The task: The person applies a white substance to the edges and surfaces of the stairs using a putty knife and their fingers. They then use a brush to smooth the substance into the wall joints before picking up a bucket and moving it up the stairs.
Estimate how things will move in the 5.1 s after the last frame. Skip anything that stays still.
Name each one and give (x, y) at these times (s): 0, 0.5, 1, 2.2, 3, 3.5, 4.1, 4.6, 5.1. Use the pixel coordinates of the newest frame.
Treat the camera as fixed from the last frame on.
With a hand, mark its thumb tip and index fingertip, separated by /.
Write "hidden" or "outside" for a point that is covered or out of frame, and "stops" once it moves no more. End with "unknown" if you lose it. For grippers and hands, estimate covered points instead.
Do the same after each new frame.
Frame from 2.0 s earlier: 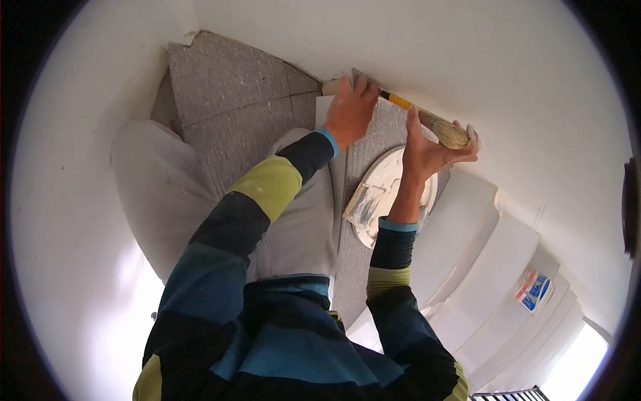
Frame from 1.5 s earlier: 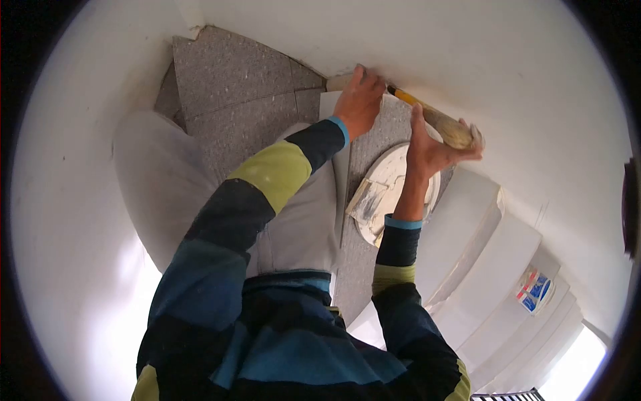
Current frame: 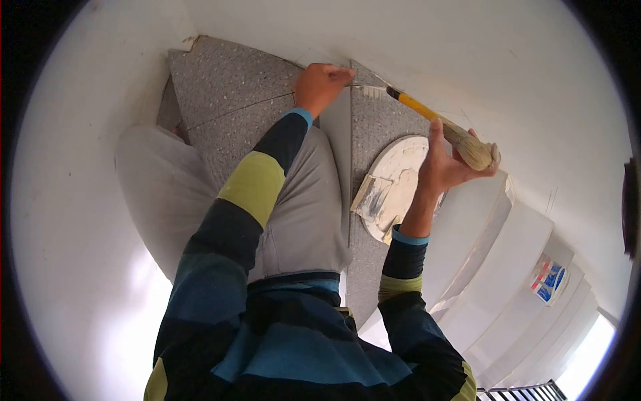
yellow-handled paintbrush: (448, 129) (425, 105) (421, 100) (415, 93) (416, 92) (416, 93) (414, 91) (425, 95) (452, 182)
left hand: (352, 71)/(342, 72) (355, 78)/(344, 80) (356, 76)/(340, 81) (352, 66)/(346, 63) (353, 66)/(348, 63) (352, 65)/(348, 64) (351, 66)/(349, 65) (355, 67)/(348, 65) (336, 66)/(327, 65)
right hand: (436, 119)/(490, 143) (405, 95)/(467, 109) (401, 91)/(461, 98) (394, 86)/(461, 91) (392, 86)/(461, 88) (395, 86)/(462, 89) (393, 85)/(460, 86) (402, 88)/(470, 94) (440, 183)/(492, 195)

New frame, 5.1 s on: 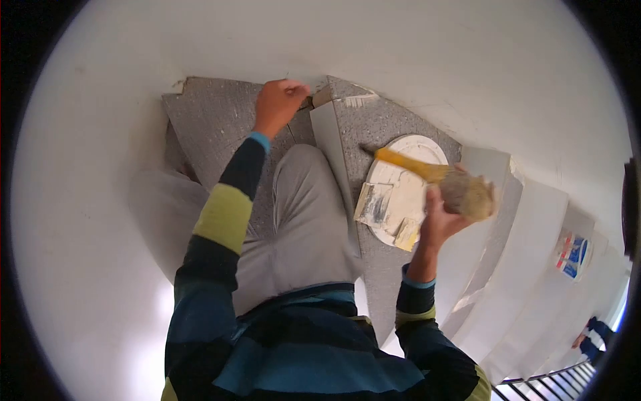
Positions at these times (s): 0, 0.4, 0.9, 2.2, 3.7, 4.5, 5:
yellow-handled paintbrush: (438, 176) (235, 155) (247, 159) (420, 123) (431, 157) hidden hidden
left hand: (309, 87)/(303, 87) (186, 128)/(186, 126) (225, 135)/(224, 126) (330, 97)/(354, 88) (328, 94)/(347, 80) unknown
right hand: (423, 180)/(484, 180) (227, 171)/(256, 123) (239, 171)/(260, 135) (396, 115)/(455, 136) (409, 153)/(470, 176) unknown

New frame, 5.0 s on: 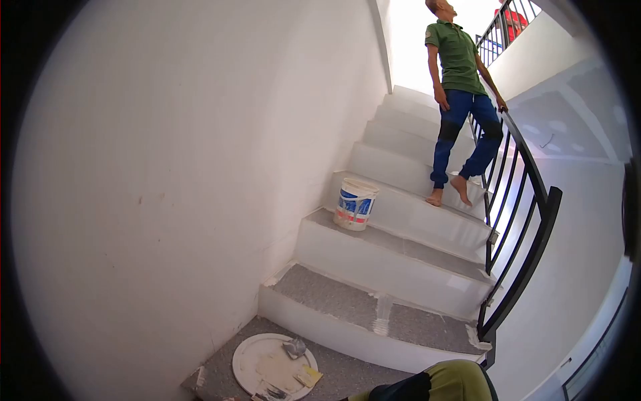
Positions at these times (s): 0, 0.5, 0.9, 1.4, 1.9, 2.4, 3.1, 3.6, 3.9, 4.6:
yellow-handled paintbrush: hidden outside outside (234, 379) (212, 368) (213, 370) (215, 365) (217, 365) (218, 365) outside

